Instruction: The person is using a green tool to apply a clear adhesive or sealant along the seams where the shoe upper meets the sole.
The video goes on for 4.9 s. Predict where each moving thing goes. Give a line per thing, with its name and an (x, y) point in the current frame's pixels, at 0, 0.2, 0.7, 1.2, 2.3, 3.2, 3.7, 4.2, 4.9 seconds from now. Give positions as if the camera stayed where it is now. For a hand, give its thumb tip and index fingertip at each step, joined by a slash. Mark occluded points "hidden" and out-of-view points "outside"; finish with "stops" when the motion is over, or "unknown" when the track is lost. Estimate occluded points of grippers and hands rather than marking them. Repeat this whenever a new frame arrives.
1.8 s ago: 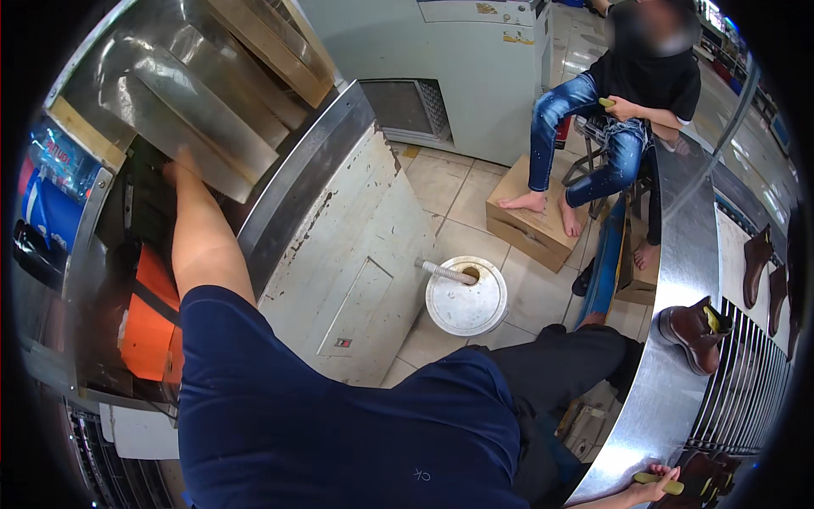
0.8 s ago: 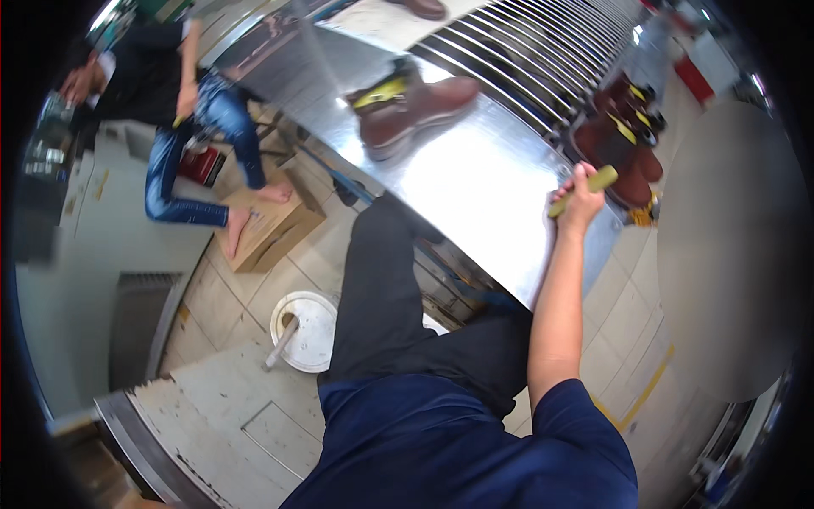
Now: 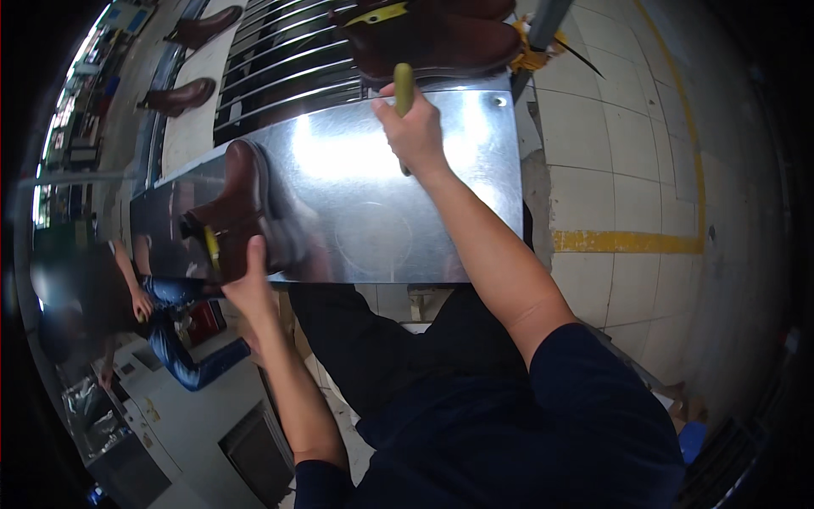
green hand tool: (404, 112) (409, 114) (410, 115) (410, 115) (355, 189) (380, 191) (423, 186) (432, 190) (262, 165)
brown leather ankle boot: (234, 214) (283, 219) (296, 210) (319, 299) (322, 305) (327, 298) (331, 283) (338, 262) (318, 266)
left hand: (260, 236)/(239, 233) (318, 257)/(269, 245) (305, 260)/(273, 180) (337, 334)/(292, 296) (319, 316)/(311, 302) (334, 315)/(311, 290) (321, 302)/(326, 268) (317, 281)/(327, 256) (341, 301)/(346, 273)
right hand: (376, 103)/(386, 97) (378, 104)/(387, 98) (380, 104)/(389, 97) (380, 100)/(386, 107) (350, 156)/(340, 182) (376, 157)/(364, 185) (408, 156)/(403, 182) (408, 169)/(405, 196) (239, 163)/(253, 173)

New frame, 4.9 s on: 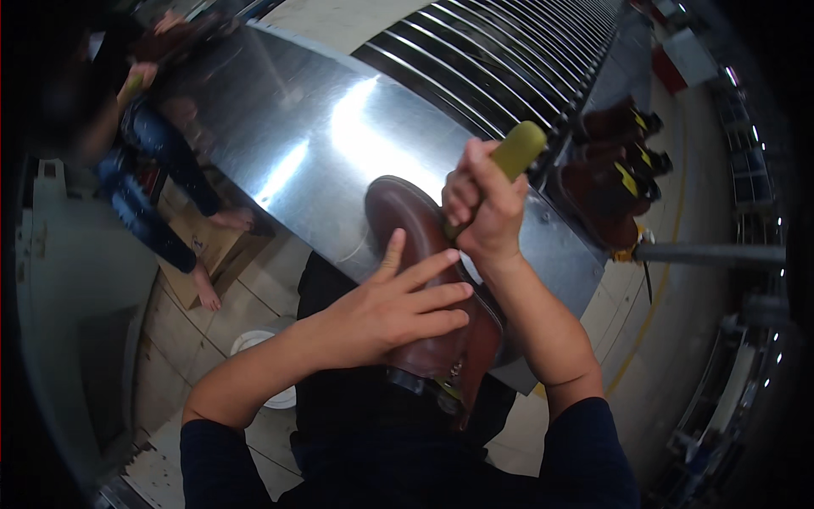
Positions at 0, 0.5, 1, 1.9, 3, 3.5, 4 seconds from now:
green hand tool: (493, 176) (491, 76) (566, 182) (510, 129) (532, 340) (556, 320) (500, 306)
brown leather ankle boot: (432, 295) (445, 275) (427, 223) (426, 227) (468, 248) (461, 306) (343, 325)
left hand: (416, 336)/(459, 322) (444, 291)/(479, 267) (437, 211)/(417, 179) (429, 224)/(423, 211) (468, 205)/(434, 146) (404, 355)/(382, 255) (309, 395)/(267, 351)
right hand: (475, 145)/(468, 165) (461, 54)/(452, 69) (586, 157)/(552, 150) (511, 92)/(492, 117) (554, 319)/(526, 324) (573, 298)/(567, 283) (522, 275)/(498, 279)

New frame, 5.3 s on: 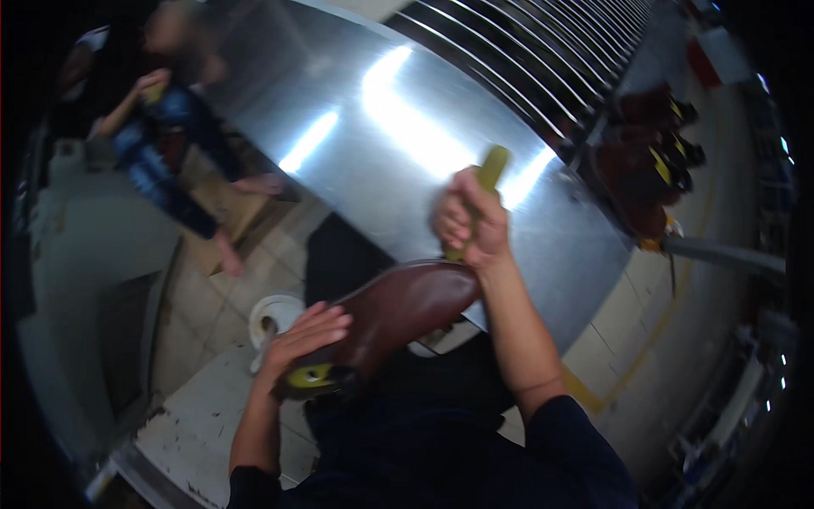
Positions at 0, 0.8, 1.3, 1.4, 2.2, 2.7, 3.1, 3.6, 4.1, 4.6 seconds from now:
green hand tool: (476, 201) (505, 156) (504, 157) (505, 158) (627, 208) (671, 194) (591, 244) (568, 320) (535, 269) (521, 219)
brown leather ankle boot: (379, 324) outside outside outside hidden hidden hidden hidden hidden hidden
brown leather ankle boot: (632, 185) (632, 185) (632, 185) (632, 185) (632, 185) (623, 180) (521, 244) (492, 238) (375, 253) (366, 278)
left hand: (331, 360)/(343, 335) outside outside outside unknown
right hand: (469, 176)/(456, 186) (506, 122)/(489, 124) (502, 124)/(489, 125) (503, 124)/(489, 125) (616, 180)/(621, 173) (639, 184)/(654, 180) (543, 232)/(576, 230) (588, 289)/(570, 275) (544, 233)/(520, 247) (546, 175)/(514, 195)

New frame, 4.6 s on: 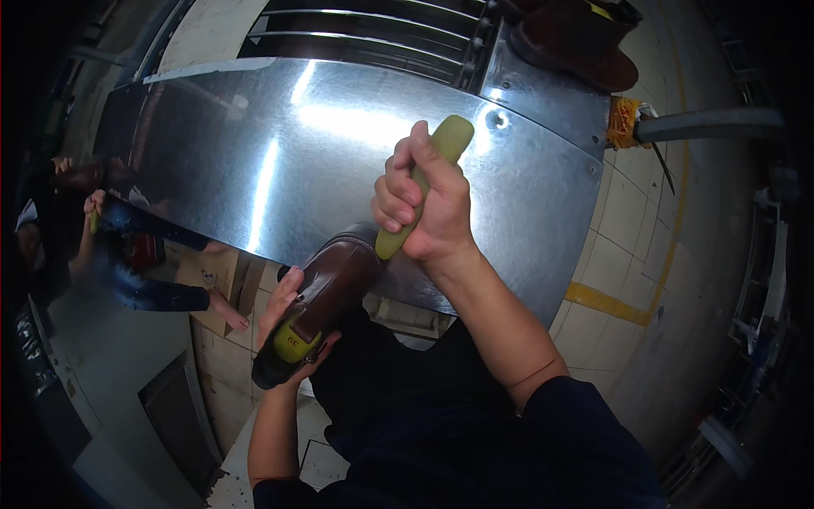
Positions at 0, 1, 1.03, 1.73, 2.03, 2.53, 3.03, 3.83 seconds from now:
green hand tool: (424, 187) (433, 191) (432, 191) (435, 198) (436, 201) (407, 184) (352, 176) (453, 179)
brown leather ankle boot: (318, 303) (339, 315) (339, 315) (347, 318) (349, 319) (344, 313) (345, 309) (330, 302)
left hand: (339, 331)/(297, 285) (315, 326)/(315, 309) (314, 327)/(315, 309) (323, 330)/(318, 314) (326, 327)/(321, 312) (333, 322)/(325, 307) (329, 322)/(325, 301) (329, 330)/(313, 293)
right hand: (430, 123)/(405, 164) (455, 140)/(421, 168) (455, 140)/(423, 168) (482, 145)/(436, 170) (485, 154)/(442, 175) (428, 135)/(399, 167) (348, 150)/(336, 175) (439, 142)/(415, 165)

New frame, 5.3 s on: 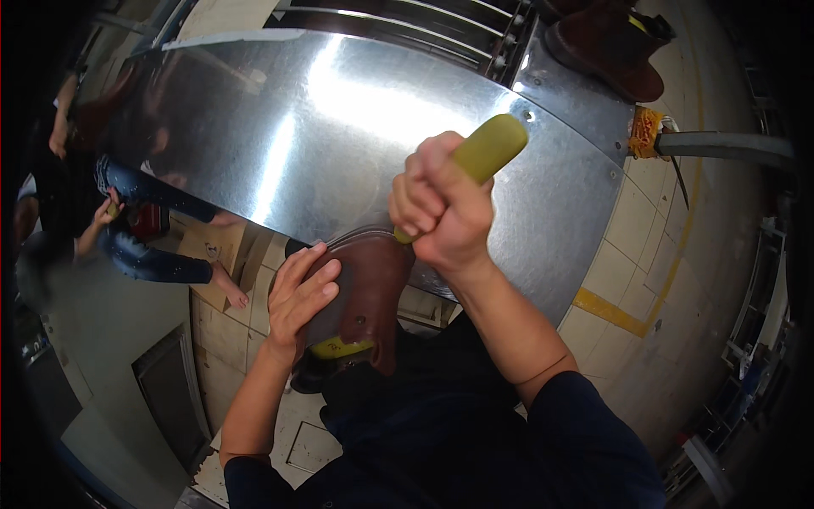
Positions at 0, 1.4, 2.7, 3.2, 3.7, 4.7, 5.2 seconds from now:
green hand tool: (460, 176) (470, 191) (446, 217) (540, 308) (526, 325) (509, 144) (538, 191)
brown leather ankle boot: (350, 299) (340, 278) (341, 249) (404, 216) (396, 204) (354, 257) (356, 272)
left hand: (325, 302)/(335, 284) (335, 308)/(301, 246) (324, 226)/(312, 202) (435, 173)/(340, 143) (296, 145)/(320, 110) (309, 317)/(266, 289) (328, 332)/(268, 298)
right hand: (430, 138)/(416, 173) (488, 141)/(461, 172) (409, 201)/(408, 224) (536, 289)/(513, 305) (529, 298)/(507, 294) (482, 116)/(468, 153) (527, 149)/(499, 183)

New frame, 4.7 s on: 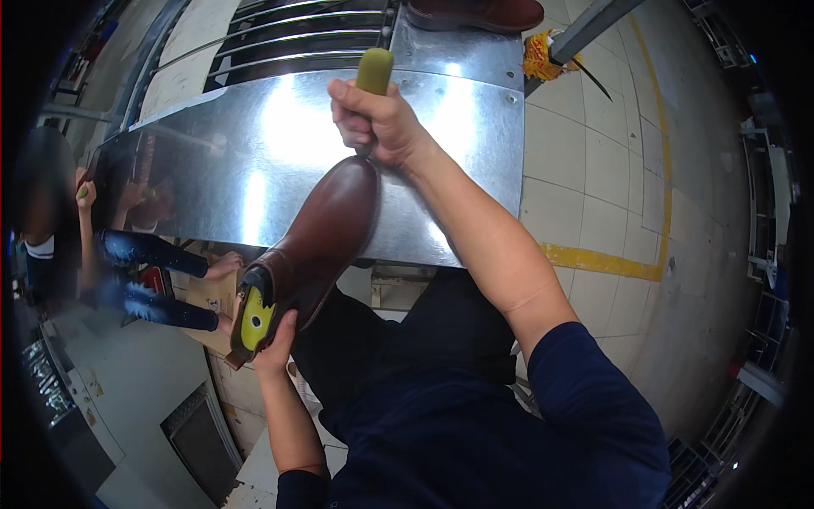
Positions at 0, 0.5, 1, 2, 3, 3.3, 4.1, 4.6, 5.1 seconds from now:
green hand tool: (370, 97) (406, 119) (384, 217) (501, 142) (464, 102) (382, 97) (392, 75) stops
brown leather ankle boot: (309, 248) (306, 254) (303, 257) (338, 212) (349, 247) (340, 247) (207, 446) outside outside
left hand: (281, 309)/(240, 290) (290, 310)/(237, 291) (288, 303)/(242, 290) (290, 269)/(281, 227) (303, 295)/(313, 268) (307, 290)/(318, 267) (224, 465)/(209, 459) outside outside
right hand: (336, 85)/(345, 118) (376, 90)/(374, 128) (321, 210)/(333, 213) (488, 105)/(477, 106) (423, 97)/(428, 103) (336, 114)/(350, 117) (369, 57)/(363, 61) (358, 66)/(354, 72) (360, 65)/(357, 70)

